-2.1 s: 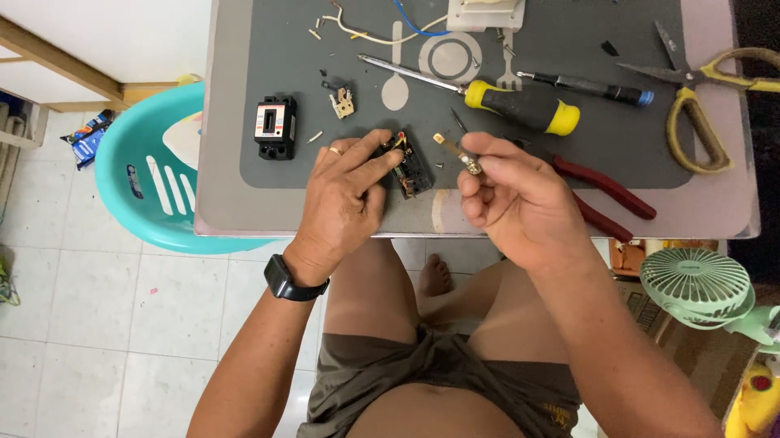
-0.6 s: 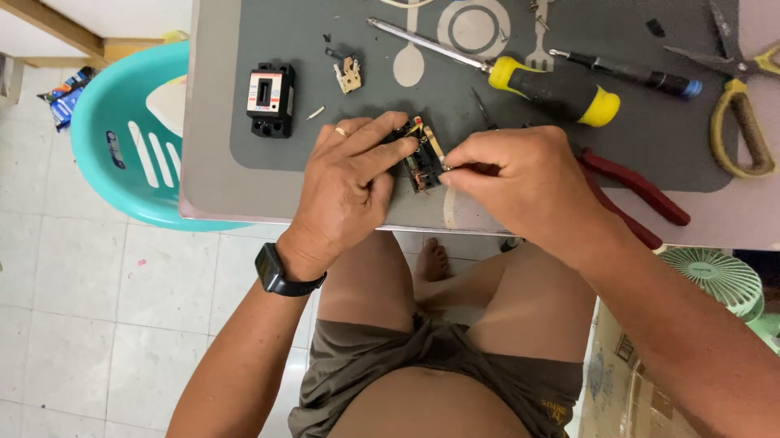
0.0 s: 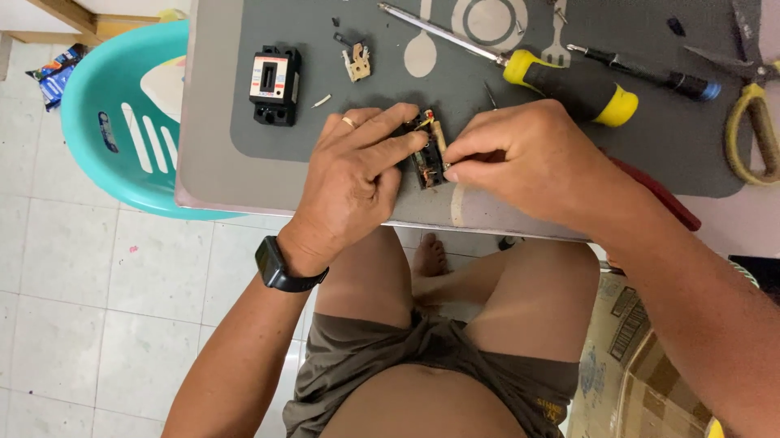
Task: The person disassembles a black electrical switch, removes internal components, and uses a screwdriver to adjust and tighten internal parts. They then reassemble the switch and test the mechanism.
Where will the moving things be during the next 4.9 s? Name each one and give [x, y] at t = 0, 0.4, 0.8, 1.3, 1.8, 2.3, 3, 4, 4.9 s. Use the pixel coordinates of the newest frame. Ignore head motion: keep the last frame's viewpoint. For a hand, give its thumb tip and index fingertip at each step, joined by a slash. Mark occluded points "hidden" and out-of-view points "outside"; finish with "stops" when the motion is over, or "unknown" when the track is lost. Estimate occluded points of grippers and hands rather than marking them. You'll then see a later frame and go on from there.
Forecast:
black switch base: [427, 151] [431, 150] [431, 151] [432, 152] [430, 152] [428, 156] [431, 157] [434, 157] [439, 161]
brass contact strip: [440, 142] [440, 142] [445, 144] [446, 149] [443, 151] [440, 154] [440, 160] [445, 162] [451, 172]
right hand: [454, 170]/[447, 169] [456, 161]/[451, 163] [452, 164]/[453, 167] [457, 171]/[455, 177] [456, 171]/[452, 175] [460, 174]/[448, 182] [489, 181]/[454, 166] [460, 159]/[451, 124] [458, 150]/[460, 171]

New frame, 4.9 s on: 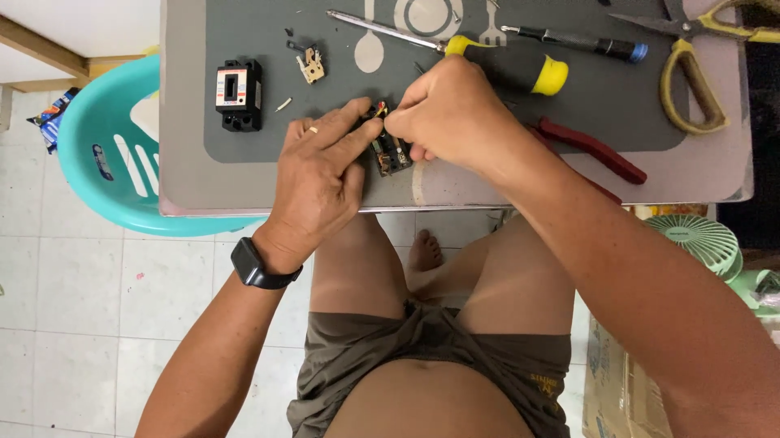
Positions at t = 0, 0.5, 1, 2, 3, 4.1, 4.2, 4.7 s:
black switch base: [389, 141] [389, 142] [389, 144] [356, 138] [362, 129] [368, 132] stops
brass contact strip: [399, 148] [398, 149] [397, 149] [361, 142] stops
metal toggle mechanism with black lever: [310, 63] [310, 63] [310, 63] [310, 63] [309, 52] [356, 119] stops
left hand: [341, 156]/[381, 126] [342, 159]/[378, 130] [413, 172]/[374, 130] [340, 162]/[353, 117] [311, 71]/[302, 61] [354, 129]/[360, 100] [353, 127]/[358, 101] [352, 131]/[355, 112]
right hand: [403, 128]/[406, 146] [386, 126]/[393, 136] [382, 125]/[364, 107] [372, 123]/[389, 106] [370, 118]/[374, 102] [375, 117]/[376, 90] stops

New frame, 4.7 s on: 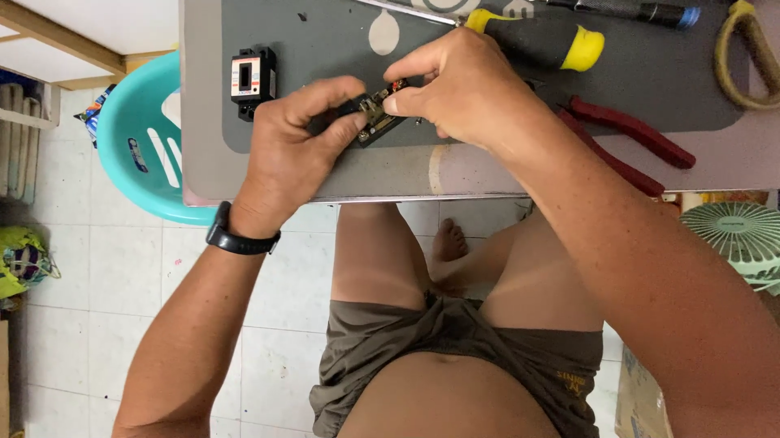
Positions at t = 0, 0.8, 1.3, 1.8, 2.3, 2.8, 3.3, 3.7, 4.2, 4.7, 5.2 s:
black switch base: [380, 117] [384, 119] [381, 120] [382, 116] [385, 114] [389, 114] [391, 113] [393, 109] [399, 101] [403, 106] [386, 123]
brass contact strip: [378, 127] [379, 125] hidden hidden hidden [391, 119] [393, 117] [388, 119] [391, 113] [394, 117] [383, 127]
metal toggle mechanism with black lever: [364, 107] [372, 101] [372, 104] [374, 103] [372, 105] [379, 103] [379, 106] [386, 102] [385, 103] [386, 108] [378, 110]
left hand: [362, 117]/[365, 96] [359, 112]/[373, 111] [377, 115]/[385, 105] [384, 113]/[385, 99] [385, 110]/[388, 94] [391, 111]/[393, 94] [382, 120]/[389, 86] [380, 113]/[392, 82] [377, 114]/[392, 86] [379, 119]/[394, 90] [385, 119]/[396, 97]
right hand: [386, 99]/[384, 76] [393, 105]/[389, 89] [391, 107]/[389, 84] [399, 103]/[391, 79] [390, 104]/[388, 82] [400, 106]/[389, 87] [415, 115]/[380, 92] [412, 105]/[389, 78] [428, 106]/[440, 113] [415, 110]/[436, 103] [396, 112]/[410, 116]

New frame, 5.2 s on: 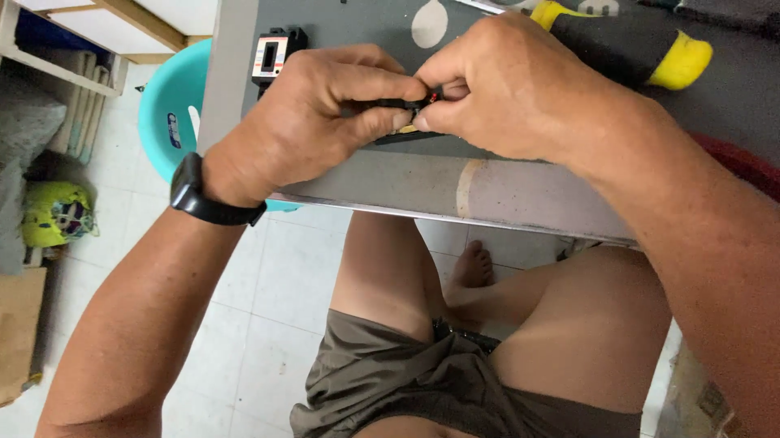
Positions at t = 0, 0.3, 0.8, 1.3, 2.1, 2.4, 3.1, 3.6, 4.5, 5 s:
black switch base: [412, 124] [411, 124] [409, 125] [406, 128] [413, 122] [414, 120] [413, 117] [389, 59] [418, 75] [420, 56]
brass contact strip: [407, 129] [401, 132] [397, 132] [392, 135] [401, 131] [402, 129] [405, 127] hidden hidden hidden
metal toggle mechanism with black lever: [403, 107] [399, 108] [399, 109] [402, 111] [392, 112] [393, 111] [397, 114] [366, 62] hidden hidden
tiny metal screw: [458, 131] [458, 131] [458, 131] [458, 131] [458, 131] [458, 131] hidden hidden hidden [414, 64]
left hand: [409, 118]/[427, 94] [401, 122]/[419, 101] [393, 118]/[408, 113] [386, 114]/[408, 108] [392, 147]/[406, 95] [394, 140]/[408, 100] [404, 140]/[413, 97] [383, 89]/[355, 29] [385, 90]/[424, 62] [389, 74]/[426, 76]
right hand: [427, 113]/[443, 121] [421, 119]/[423, 126] [421, 123]/[402, 120] [410, 93]/[408, 103] [413, 103]/[413, 47] [432, 96]/[420, 27] [463, 138]/[484, 157] [462, 130]/[465, 153] [412, 79]/[397, 75] [418, 50]/outside

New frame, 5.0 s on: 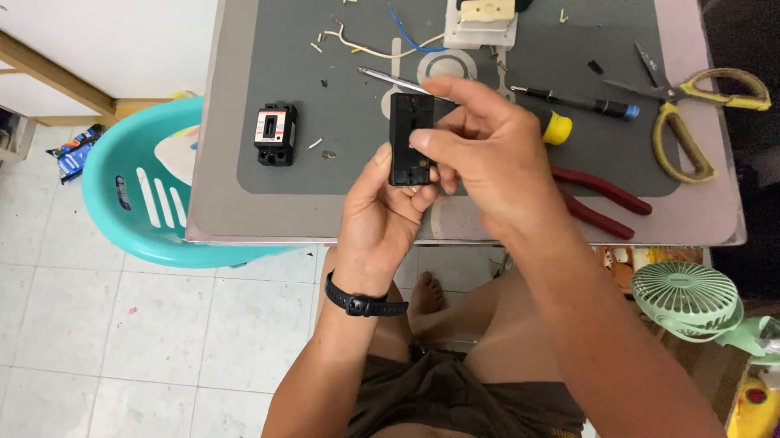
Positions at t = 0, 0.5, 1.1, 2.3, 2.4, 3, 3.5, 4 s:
black switch base: [411, 139] [386, 139] [373, 144] [387, 143] [387, 144] [402, 149] [416, 153] [415, 151]
black precision screwdriver with blue cap: [578, 101] [578, 101] [578, 101] [476, 188] [475, 189] [491, 187] [506, 197] [504, 193]
tiny metal screw: [411, 145] [387, 144] [375, 150] [389, 150] [389, 150] [405, 156] hidden hidden
left hand: [389, 150]/[415, 151] [368, 151]/[394, 135] [355, 157]/[375, 148] [368, 155]/[391, 135] [367, 155]/[392, 136] [381, 163]/[383, 136] [397, 167]/[393, 136] [396, 167]/[391, 136]
right hand: [419, 138]/[420, 89] [695, 162]/[707, 147] [484, 164]/[487, 164] [517, 205]/[515, 196] [514, 208]/[515, 192] [527, 199]/[530, 186] [533, 216]/[547, 199] [545, 198]/[544, 216]

